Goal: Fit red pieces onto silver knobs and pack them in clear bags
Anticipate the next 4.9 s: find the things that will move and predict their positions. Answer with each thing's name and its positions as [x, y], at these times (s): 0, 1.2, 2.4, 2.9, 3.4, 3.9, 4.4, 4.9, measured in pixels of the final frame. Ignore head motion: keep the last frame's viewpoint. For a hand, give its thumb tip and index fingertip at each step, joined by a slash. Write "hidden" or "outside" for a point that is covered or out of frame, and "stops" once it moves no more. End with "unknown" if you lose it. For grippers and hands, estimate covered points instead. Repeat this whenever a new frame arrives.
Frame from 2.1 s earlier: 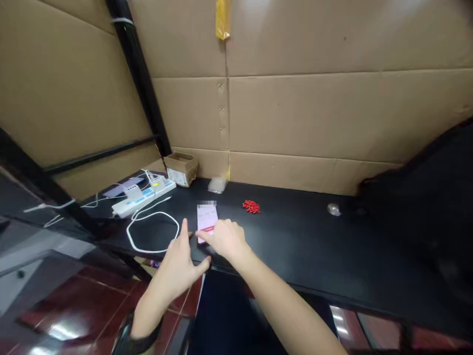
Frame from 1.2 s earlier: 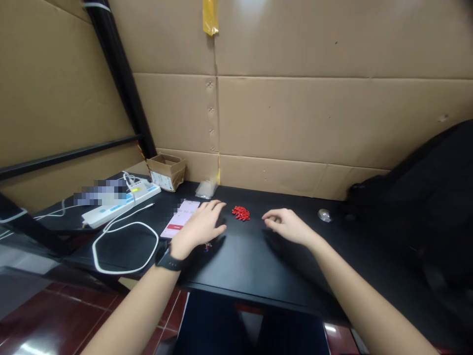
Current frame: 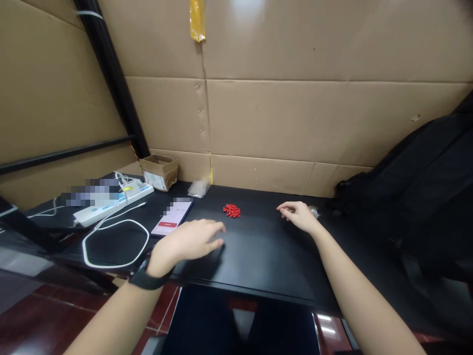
smartphone with lit screen: [171, 218] [174, 214] [174, 210] [174, 210] [174, 210] [165, 212] [177, 204] [178, 203]
stack of clear bags: [199, 187] [199, 187] [211, 186] [210, 184] [215, 186] stops
left hand: [221, 241]/[223, 235] [181, 215]/[180, 192] [216, 196]/[213, 190] [216, 192]/[213, 188] [220, 194]/[220, 187] [202, 207]/[198, 183] [191, 202]/[187, 182] [193, 188]/[190, 176]

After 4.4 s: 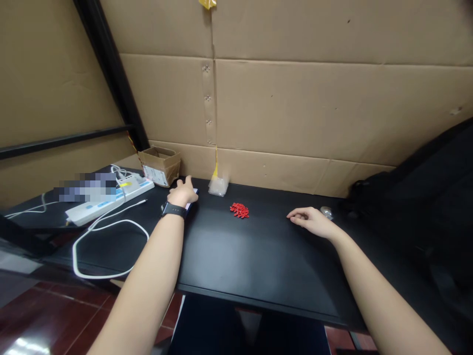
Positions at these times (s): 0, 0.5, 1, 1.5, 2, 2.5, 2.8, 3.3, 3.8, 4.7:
silver knob: [325, 212] [325, 212] [328, 212] [326, 212] [325, 212] [306, 205] [279, 199] [275, 202] [272, 204] [270, 206]
small red piece: hidden hidden hidden hidden hidden [242, 201] [262, 198] [267, 205] stops
left hand: [195, 199]/[190, 177] [198, 184]/[194, 171] [241, 203]/[250, 202] [237, 205]/[241, 205] [238, 208]/[240, 208] [241, 201]/[243, 202] [259, 197]/[266, 198] [268, 203]/[271, 204] [269, 209]/[271, 208] [269, 208]/[270, 208]
right hand: [291, 219]/[288, 220] [290, 220]/[287, 220] [328, 216]/[322, 205] [327, 216]/[322, 208] [328, 215]/[323, 206] [305, 212]/[306, 195] [282, 206]/[280, 188] [280, 211]/[279, 193] [276, 217]/[275, 198] [274, 216]/[278, 204]

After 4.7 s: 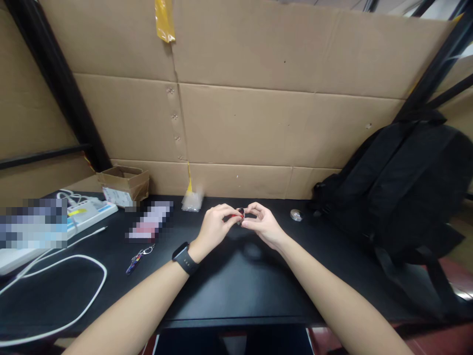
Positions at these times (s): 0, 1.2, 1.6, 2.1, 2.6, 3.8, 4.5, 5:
silver knob: [242, 216] [242, 213] [239, 215] [241, 218] [243, 220] [252, 219] stops
silver knob: [296, 215] [296, 215] [296, 215] [296, 215] [296, 215] [295, 214] [284, 203] [276, 203]
small red piece: [239, 218] [241, 213] [242, 213] [245, 216] [247, 219] [253, 215] stops
left hand: [240, 217]/[242, 218] [240, 218]/[242, 215] [240, 217]/[239, 215] [242, 222]/[245, 219] [235, 217]/[238, 213] [214, 219]/[213, 222] [215, 220]/[213, 222] [216, 213]/[214, 217]
right hand: [245, 225]/[249, 213] [241, 225]/[245, 214] [240, 226]/[243, 217] [245, 219]/[244, 221] [248, 217]/[248, 219] [295, 216]/[292, 208] [280, 206]/[280, 199] [271, 204]/[272, 198]

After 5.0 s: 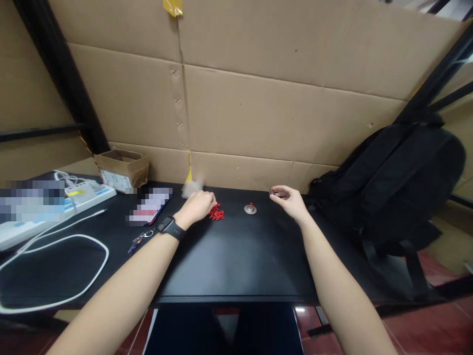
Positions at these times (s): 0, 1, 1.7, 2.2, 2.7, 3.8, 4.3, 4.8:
silver knob: [276, 194] [245, 204] [243, 207] [241, 206] [243, 207] [262, 208] stops
small red piece: [216, 205] [238, 205] [241, 207] [239, 205] [241, 207] [265, 206] [262, 211] [262, 211]
left hand: [216, 202]/[214, 206] [242, 208]/[245, 206] [239, 204]/[240, 207] [239, 204]/[240, 206] [240, 210]/[241, 205] [224, 203]/[229, 199] [220, 204]/[226, 201] [211, 204]/[216, 205]
right hand: [270, 196]/[272, 191] [251, 206]/[247, 195] [248, 208]/[245, 198] [243, 207]/[242, 206] [244, 209]/[244, 211] [270, 204]/[268, 206] [274, 201]/[271, 201] [290, 211]/[287, 204]

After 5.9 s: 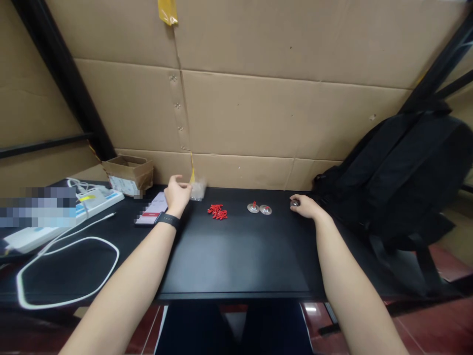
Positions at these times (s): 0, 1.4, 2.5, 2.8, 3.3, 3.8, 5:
silver knob: [253, 208] [253, 208] [250, 197] [249, 203] [250, 202] [252, 197] [269, 216]
silver knob: [265, 210] [265, 210] [268, 199] [262, 191] [264, 190] [255, 197] [271, 216]
small red piece: [254, 204] [254, 204] [247, 196] [246, 202] [247, 202] hidden hidden
small red piece: [266, 209] [267, 209] [271, 199] [265, 191] [267, 190] [259, 197] [274, 215]
small clear bag: [186, 184] [248, 228] [246, 229] [246, 229] [246, 229] [246, 229] [257, 224]
left hand: [189, 186]/[183, 177] [254, 214]/[258, 216] [248, 195]/[248, 196] [246, 200]/[245, 202] [247, 200]/[247, 201] [249, 197]/[249, 197] [251, 231]/[260, 225]
right hand: [292, 208]/[290, 199] [269, 208]/[267, 209] [272, 197]/[272, 200] [267, 191]/[265, 193] [268, 188]/[266, 190] [257, 195]/[257, 197] [273, 225]/[266, 216]

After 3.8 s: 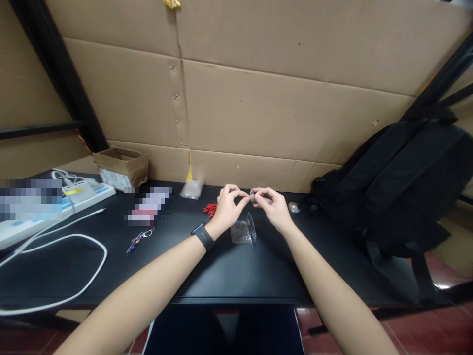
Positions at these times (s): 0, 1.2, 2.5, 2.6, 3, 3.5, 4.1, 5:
silver knob: [251, 197] [267, 218] [245, 221] [245, 221] [246, 218] [246, 208] [248, 204] [246, 216]
silver knob: [253, 197] [269, 217] [247, 222] [247, 220] [248, 219] [248, 208] [250, 204] [249, 216]
small red piece: [257, 197] [272, 216] hidden hidden hidden hidden hidden hidden
small clear bag: [243, 231] [255, 225] [245, 222] [245, 222] [247, 220] [247, 208] [248, 204] [248, 216]
left hand: [248, 198]/[248, 197] [249, 232]/[258, 226] [248, 232]/[252, 215] [248, 232]/[252, 216] [245, 229]/[255, 207] [244, 208]/[247, 203] [244, 203]/[242, 206] [242, 221]/[241, 217]
right hand: [256, 196]/[256, 198] [271, 228]/[264, 218] [250, 226]/[250, 221] [249, 225]/[251, 220] [243, 218]/[251, 211] [252, 217]/[250, 209] [254, 206]/[254, 206] [256, 224]/[246, 214]

